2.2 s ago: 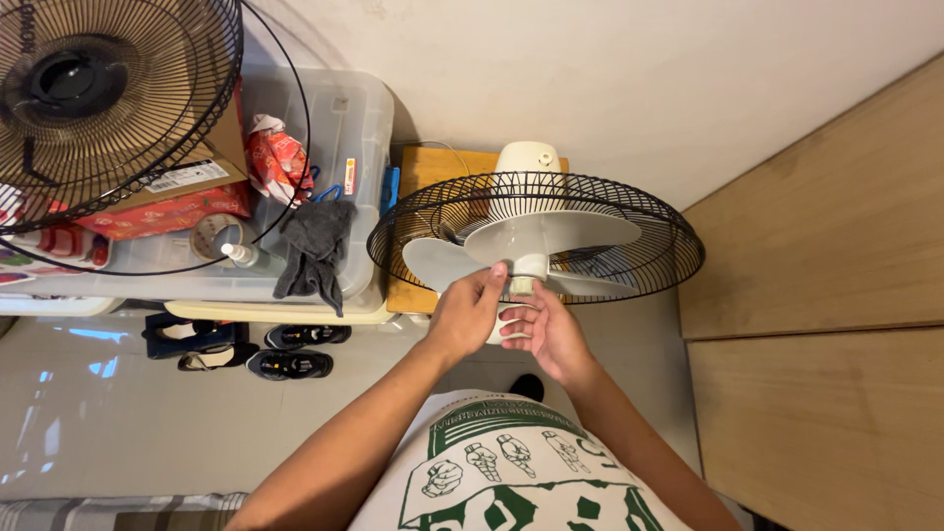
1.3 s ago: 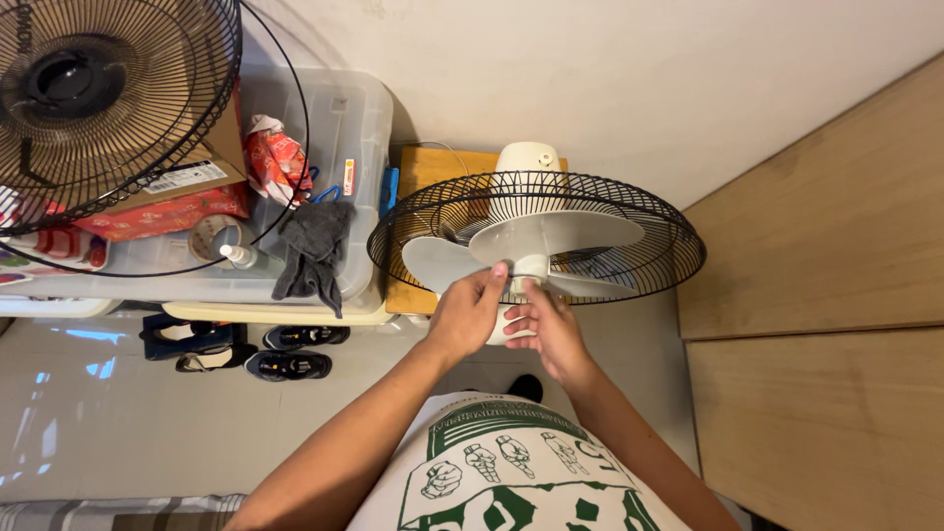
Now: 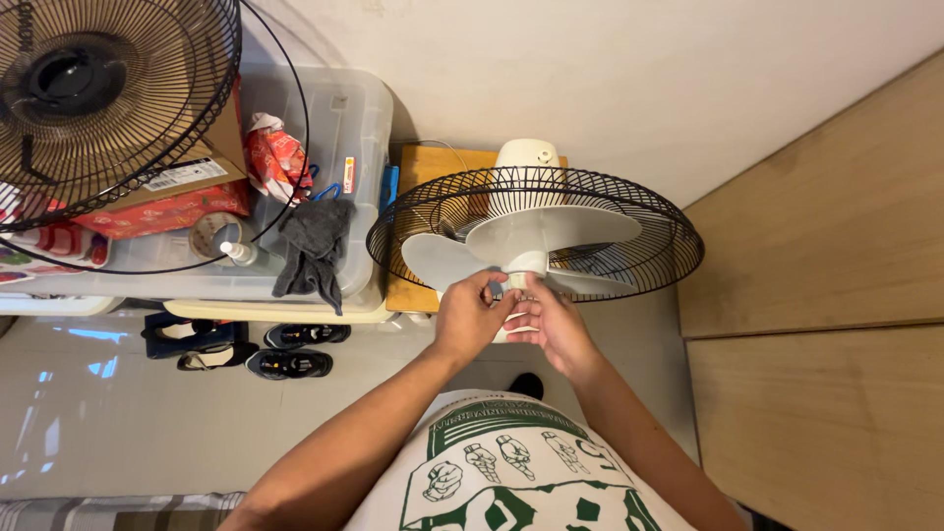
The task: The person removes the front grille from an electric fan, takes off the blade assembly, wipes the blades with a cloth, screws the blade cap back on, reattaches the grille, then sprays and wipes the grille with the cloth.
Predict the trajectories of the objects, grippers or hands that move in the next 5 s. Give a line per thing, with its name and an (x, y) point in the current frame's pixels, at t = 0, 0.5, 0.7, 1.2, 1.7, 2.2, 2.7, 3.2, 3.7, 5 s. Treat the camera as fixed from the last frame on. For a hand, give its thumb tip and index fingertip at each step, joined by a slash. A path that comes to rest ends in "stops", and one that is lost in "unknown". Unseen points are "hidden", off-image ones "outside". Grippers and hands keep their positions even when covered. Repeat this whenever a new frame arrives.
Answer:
left hand: (514, 294)/(504, 279) (517, 296)/(505, 283) (518, 295)/(506, 280) (515, 296)/(505, 281) (514, 296)/(503, 280) (516, 296)/(505, 281) (513, 295)/(506, 284) (512, 277)/(508, 299) (504, 289)/(503, 245) (493, 297)/(511, 229)

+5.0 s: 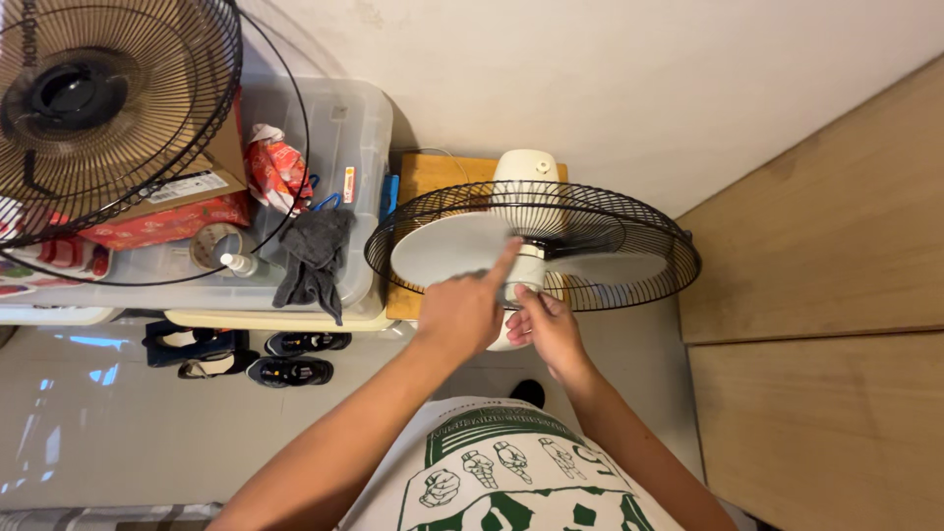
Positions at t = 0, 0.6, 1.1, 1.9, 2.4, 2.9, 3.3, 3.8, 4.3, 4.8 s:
left hand: (493, 306)/(511, 238) (511, 324)/(502, 294) (509, 325)/(495, 289) (531, 334)/(539, 267) (490, 325)/(480, 314) (495, 315)/(465, 258) (506, 327)/(502, 272) (508, 322)/(502, 270) (512, 323)/(508, 289) (506, 315)/(505, 289)
right hand: (521, 286)/(512, 305) (522, 287)/(511, 307) (522, 290)/(512, 309) (519, 293)/(509, 303) (518, 293)/(510, 310) (515, 291)/(508, 310) (516, 291)/(515, 311) (552, 292)/(532, 308) (550, 290)/(525, 309) (545, 285)/(519, 310)

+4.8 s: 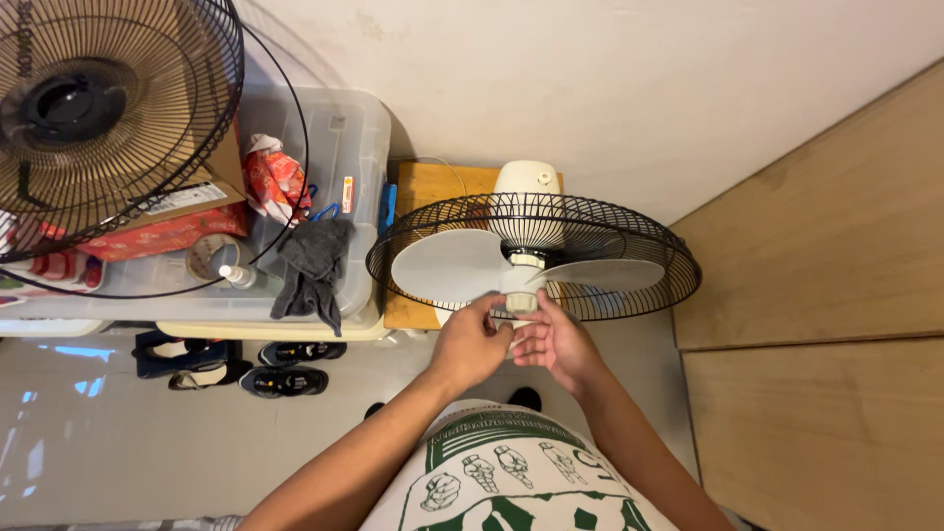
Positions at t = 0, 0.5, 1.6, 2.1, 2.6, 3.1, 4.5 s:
left hand: (507, 326)/(505, 299) (502, 319)/(503, 300) (503, 315)/(500, 299) (503, 320)/(503, 298) (506, 318)/(503, 297) (510, 311)/(504, 309) (511, 275)/(484, 294)
right hand: (545, 294)/(518, 319) (554, 295)/(533, 311) (553, 306)/(530, 317) (542, 313)/(524, 321) (536, 318)/(527, 320) (526, 294)/(504, 311) (492, 285)/(492, 310)

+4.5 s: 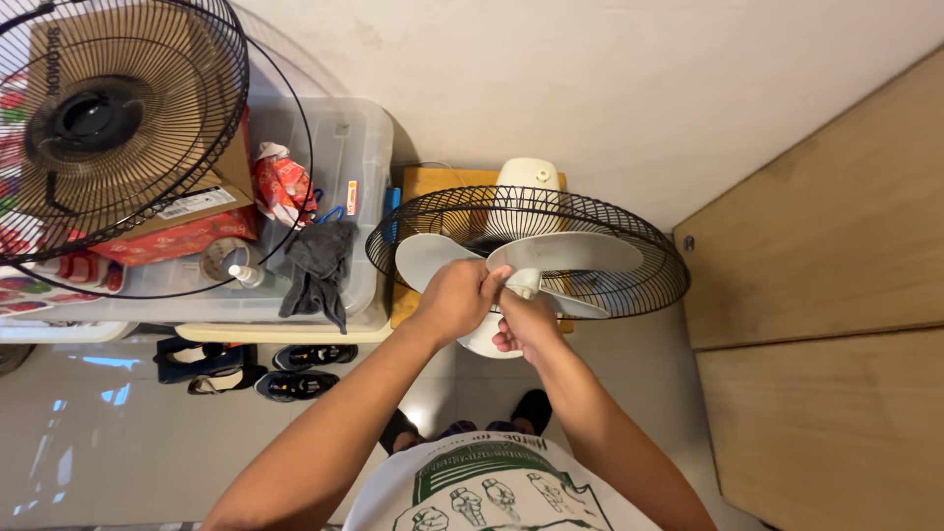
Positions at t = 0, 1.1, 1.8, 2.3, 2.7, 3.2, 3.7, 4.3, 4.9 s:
grey fan blade assembly: (521, 270) (525, 270) (526, 270) (525, 267) (526, 266) (526, 265) (526, 266) (530, 269) (547, 262)
left hand: (510, 270)/(485, 291) (510, 274)/(480, 298) (517, 268)/(495, 290) (510, 270)/(481, 296) (510, 271)/(480, 297) (512, 271)/(481, 299) (509, 274)/(482, 301) (491, 289)/(487, 271) (215, 311)/(215, 310)
right hand: (493, 282)/(494, 306) (499, 287)/(507, 311) (503, 283)/(483, 305) (499, 281)/(504, 301) (500, 285)/(506, 307) (505, 288)/(504, 308) (504, 290)/(511, 312) (498, 317)/(502, 337) (345, 288)/(346, 283)

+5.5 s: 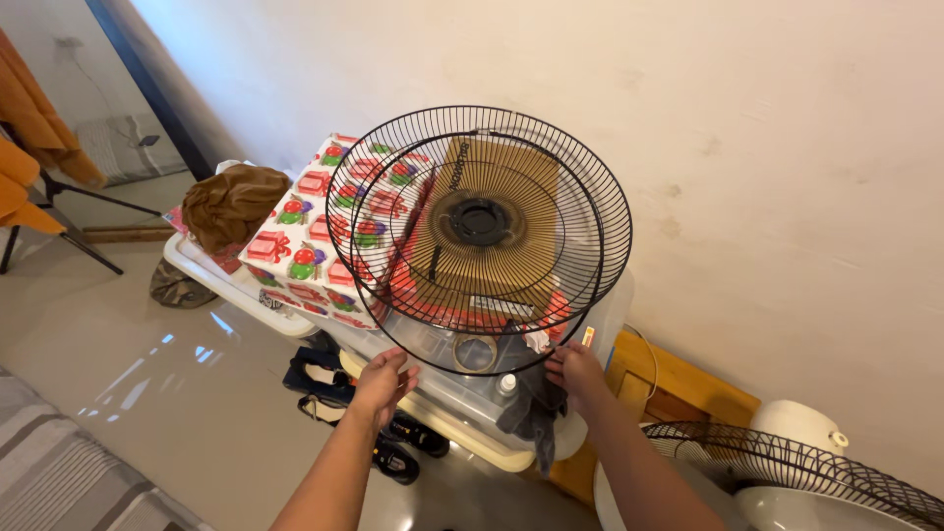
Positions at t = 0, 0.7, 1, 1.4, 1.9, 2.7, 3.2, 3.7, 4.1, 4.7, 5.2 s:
black front fan grille: (478, 220) (478, 220) (478, 220) (478, 220) (479, 217) (468, 230) (456, 291) (462, 500) outside outside outside
small clear spray bottle: (506, 389) (506, 389) (506, 389) (506, 384) (532, 390) (601, 450) (689, 530) outside outside outside outside
dark grey cloth: (535, 410) (535, 410) (532, 406) (545, 394) stops
left hand: (412, 338)/(413, 336) (418, 333)/(412, 319) (419, 333)/(411, 324) (365, 309)/(352, 315) (430, 288)/(441, 281) (428, 311)/(434, 297) (390, 442)/(360, 360) outside outside outside outside
right hand: (550, 333)/(548, 328) (554, 325)/(557, 310) (550, 369)/(556, 330) (483, 389)/(514, 352) (511, 381)/(531, 356) (618, 391)/(583, 397) (716, 412)/(652, 479) (596, 446)/(586, 512) (577, 465)/(575, 515) (662, 513)/outside outside

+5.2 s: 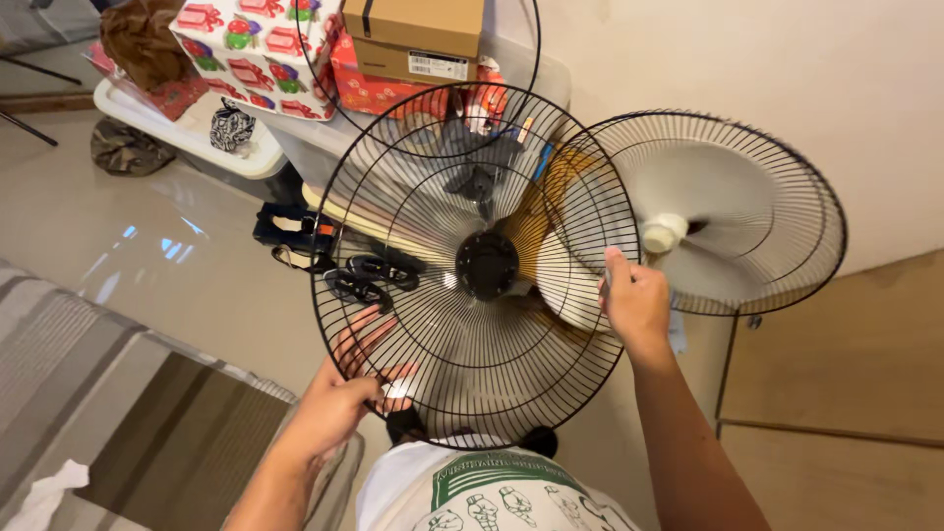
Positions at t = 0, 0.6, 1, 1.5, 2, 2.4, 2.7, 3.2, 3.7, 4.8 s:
black front fan grille: (484, 265) (502, 261) (511, 261) (512, 243) (502, 213) (486, 192) (497, 202) (507, 205) (438, 203) (395, 221)
small clear spray bottle: (609, 291) (612, 338) (616, 342) (599, 360) (622, 372) (674, 342) (677, 321) (678, 319) (584, 323) (611, 296)
left hand: (378, 392)/(377, 312) (406, 405)/(395, 317) (418, 402)/(404, 320) (412, 403)/(399, 314) (410, 383)/(388, 291) (407, 374)/(377, 280) (409, 379)/(383, 285) (410, 377)/(389, 289) (392, 390)/(349, 312) (370, 405)/(315, 334)
right hand: (611, 247)/(600, 290) (644, 266)/(611, 324) (623, 279)/(600, 321) (601, 299)/(579, 346) (617, 325)/(604, 373) (695, 294)/(651, 332) (725, 261)/(671, 293) (694, 263)/(664, 297) (573, 273)/(563, 311) (617, 237)/(596, 273)

